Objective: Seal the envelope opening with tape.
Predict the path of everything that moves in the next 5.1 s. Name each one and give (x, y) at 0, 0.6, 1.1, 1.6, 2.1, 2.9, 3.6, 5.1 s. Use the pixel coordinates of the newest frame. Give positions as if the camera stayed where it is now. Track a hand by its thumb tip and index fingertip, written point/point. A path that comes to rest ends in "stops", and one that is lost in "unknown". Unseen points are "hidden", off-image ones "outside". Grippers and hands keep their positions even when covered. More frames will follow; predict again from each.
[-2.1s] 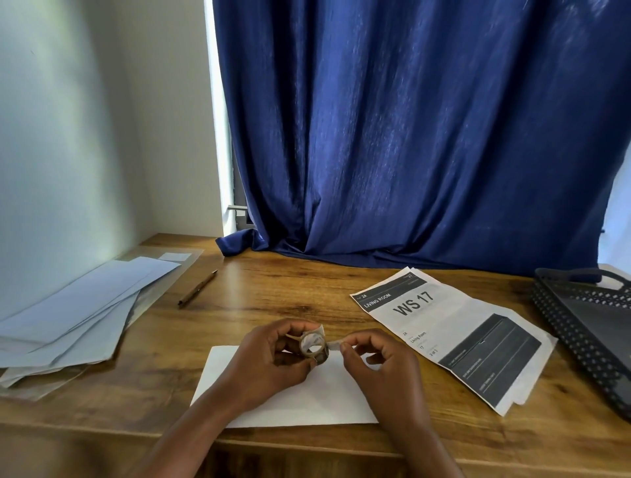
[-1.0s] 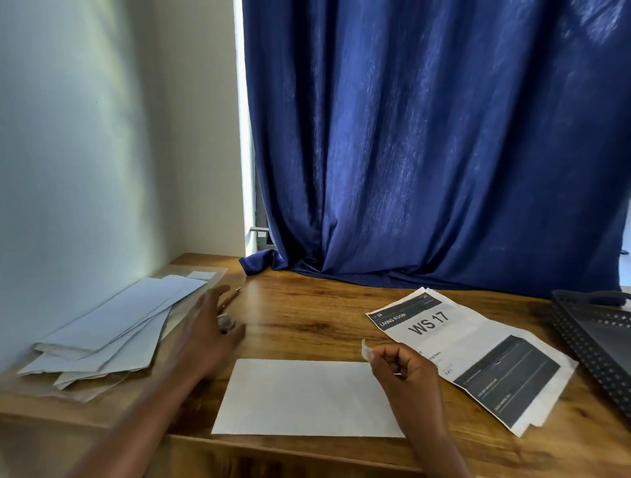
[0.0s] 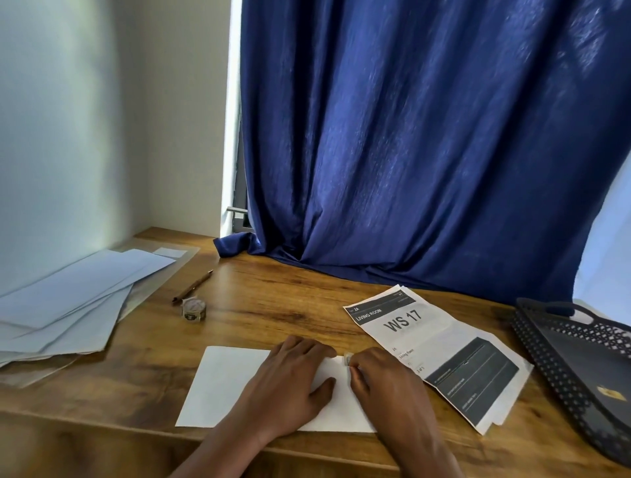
short piece of tape: (348, 359) (351, 365) (352, 368) (354, 369) (352, 368) (353, 369) (352, 369) outside
white envelope: (281, 389) (281, 389) (281, 389) (281, 389) (281, 389) (281, 389) (281, 389) outside
left hand: (336, 376)/(339, 346) (337, 376)/(341, 350) (336, 380)/(350, 355) (337, 382)/(349, 354) (337, 383)/(348, 355) (338, 384)/(333, 342) (339, 376)/(328, 318) (422, 395)/(392, 344)
right hand: (348, 369)/(345, 367) (352, 372)/(346, 365) (357, 375)/(342, 360) (357, 387)/(348, 375) (352, 381)/(354, 348) (355, 387)/(355, 347) (351, 350)/(333, 334) outside

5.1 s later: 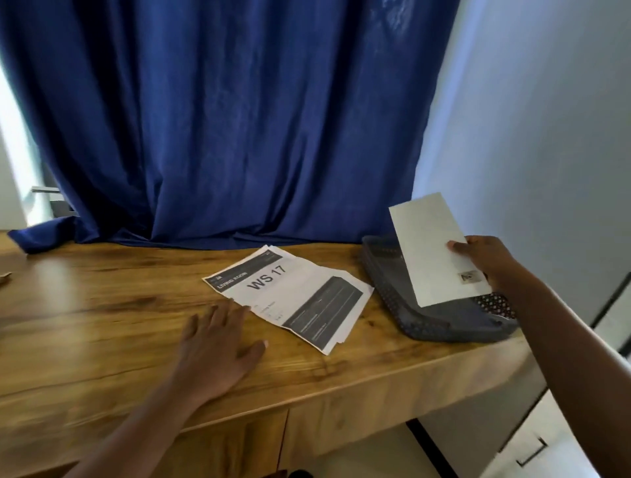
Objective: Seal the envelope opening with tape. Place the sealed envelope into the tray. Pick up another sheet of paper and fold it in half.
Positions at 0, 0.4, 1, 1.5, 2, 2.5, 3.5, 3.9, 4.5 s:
short piece of tape: (469, 277) (469, 306) (462, 322) (462, 322) hidden hidden hidden hidden hidden
white envelope: (438, 250) (435, 285) (373, 283) stops
printed WS 17 paper sheet: (289, 294) (289, 294) (289, 294) (287, 286) (277, 288) (137, 363) (151, 365) stops
left hand: (272, 340)/(249, 302) (267, 343)/(249, 306) (266, 342)/(247, 305) (266, 337)/(245, 300) (210, 323)/(201, 292) (96, 440)/(102, 361) (162, 346)/(169, 313) (97, 339)/(88, 308) (82, 397)/(97, 344)
right hand: (448, 246)/(451, 251) (448, 292)/(455, 292) (373, 246)/(374, 247) (287, 327)/(296, 313) (272, 327)/(275, 328) (183, 409)/(181, 403) (155, 354)/(171, 313) (160, 351)/(175, 311) (161, 351)/(174, 312)

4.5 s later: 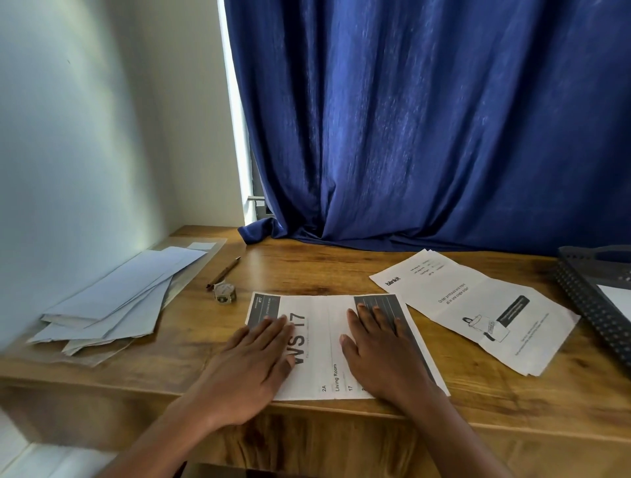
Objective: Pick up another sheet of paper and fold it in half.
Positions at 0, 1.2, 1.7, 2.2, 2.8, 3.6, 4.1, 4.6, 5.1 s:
printed WS 17 paper sheet: (333, 346) (333, 350) (324, 336) (322, 343) (323, 343) (326, 364) (326, 340) (331, 347) (329, 346)
left hand: (296, 358)/(297, 319) (259, 408)/(269, 348) (284, 328)/(250, 280) (320, 337)/(321, 296) (294, 341)/(292, 303) (284, 400)/(302, 367) (289, 335)/(267, 286) (298, 346)/(293, 300) (323, 360)/(325, 318)
right hand: (340, 335)/(348, 303) (379, 393)/(365, 380) (362, 320)/(391, 280) (328, 330)/(327, 300) (353, 340)/(360, 305) (367, 414)/(353, 370) (362, 333)/(384, 291) (367, 330)/(372, 295) (319, 362)/(328, 324)

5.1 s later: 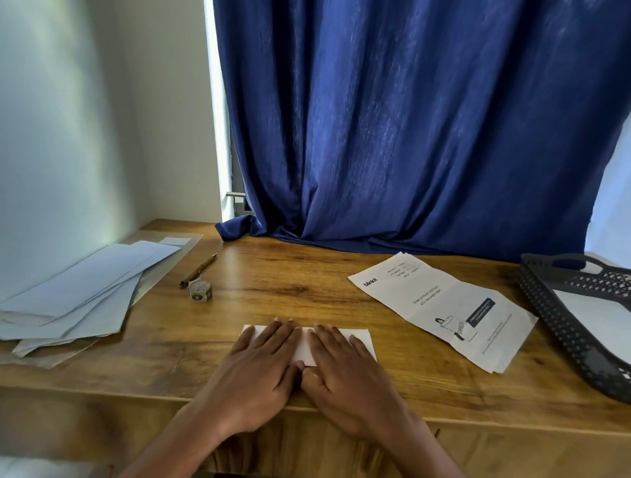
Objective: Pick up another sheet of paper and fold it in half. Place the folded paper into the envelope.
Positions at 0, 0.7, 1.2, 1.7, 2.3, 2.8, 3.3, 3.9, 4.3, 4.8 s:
printed WS 17 paper sheet: (308, 347) (312, 355) (327, 410) (342, 312) (337, 333) (338, 337) (338, 337) (337, 342) (349, 361) (399, 379)
white envelope: (91, 278) (91, 278) (91, 278) (91, 278) (91, 278) (98, 276) (101, 274) (55, 135) (247, 242) (325, 315)
left hand: (302, 361)/(304, 319) (276, 358)/(272, 318) (261, 339)/(257, 311) (273, 349)/(263, 317) (200, 299)/(207, 279) (103, 284)/(88, 276) (105, 280)/(88, 275) (13, 172)/(27, 173) (272, 286)/(265, 268) (350, 369)/(349, 370)
right hand: (298, 363)/(307, 325) (285, 397)/(304, 327) (364, 418)/(332, 396) (338, 297)/(334, 297) (332, 312)/(336, 306) (332, 312)/(342, 302) (332, 313)/(340, 303) (327, 318)/(345, 276) (346, 324)/(329, 314) (373, 324)/(375, 342)

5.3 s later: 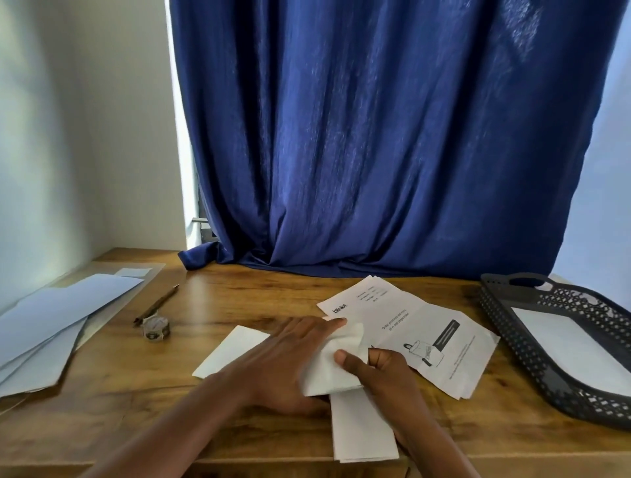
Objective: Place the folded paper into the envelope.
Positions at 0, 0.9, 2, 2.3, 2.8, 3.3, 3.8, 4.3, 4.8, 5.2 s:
printed WS 17 paper sheet: (361, 406) (358, 408) (359, 415) (355, 409) (422, 382) (410, 376) (421, 381) (424, 393) (370, 363) (366, 345)
white envelope: (281, 360) (279, 353) (280, 362) (268, 361) (253, 354) (253, 350) (252, 350) (255, 348) (256, 347) (250, 345)
left hand: (337, 408)/(348, 316) (332, 402)/(330, 308) (341, 417)/(345, 319) (337, 405)/(336, 313) (332, 389)/(319, 300) (330, 384)/(316, 298) (330, 385)/(318, 300) (334, 388)/(327, 306) (331, 389)/(324, 305) (328, 381)/(316, 300)
right hand: (336, 351)/(338, 368) (359, 345)/(355, 341) (334, 351)/(334, 368) (341, 342)/(333, 362) (396, 360)/(413, 308) (389, 356)/(393, 337) (398, 362)/(394, 344) (385, 370)/(376, 358) (326, 341)/(338, 312) (394, 322)/(410, 297)

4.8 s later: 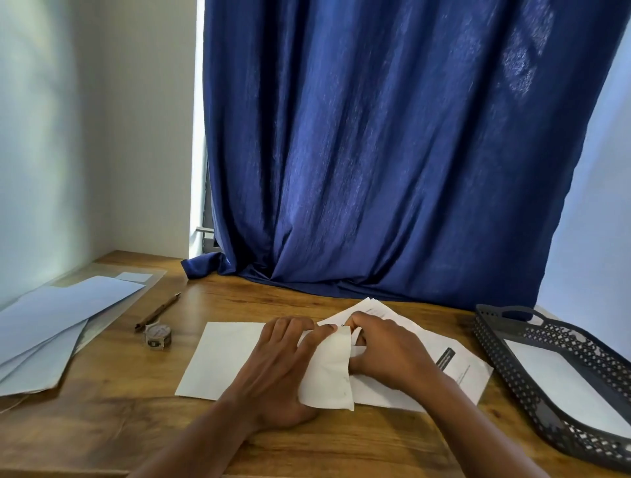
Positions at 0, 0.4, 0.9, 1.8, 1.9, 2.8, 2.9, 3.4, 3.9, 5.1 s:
printed WS 17 paper sheet: (373, 386) (370, 368) (349, 362) (366, 380) (365, 380) hidden hidden hidden hidden hidden
white envelope: (268, 363) (263, 361) (264, 362) (261, 382) (262, 382) (260, 377) (261, 377) (255, 386) (255, 388) (259, 403)
left hand: (333, 410)/(331, 325) (330, 402)/(323, 319) (334, 401)/(323, 319) (337, 424)/(336, 329) (339, 425)/(338, 330) (334, 426)/(339, 333) (334, 426)/(340, 335) (336, 410)/(331, 344) (287, 365)/(292, 325) (253, 444)/(250, 374)
right hand: (330, 361)/(343, 333) (400, 347)/(414, 323) (368, 368)/(369, 383) (365, 379)/(363, 377) (357, 378)/(356, 376) (327, 377)/(323, 392) (328, 376)/(324, 386) (362, 360)/(357, 350) (315, 409)/(305, 369) (249, 462)/(271, 381)

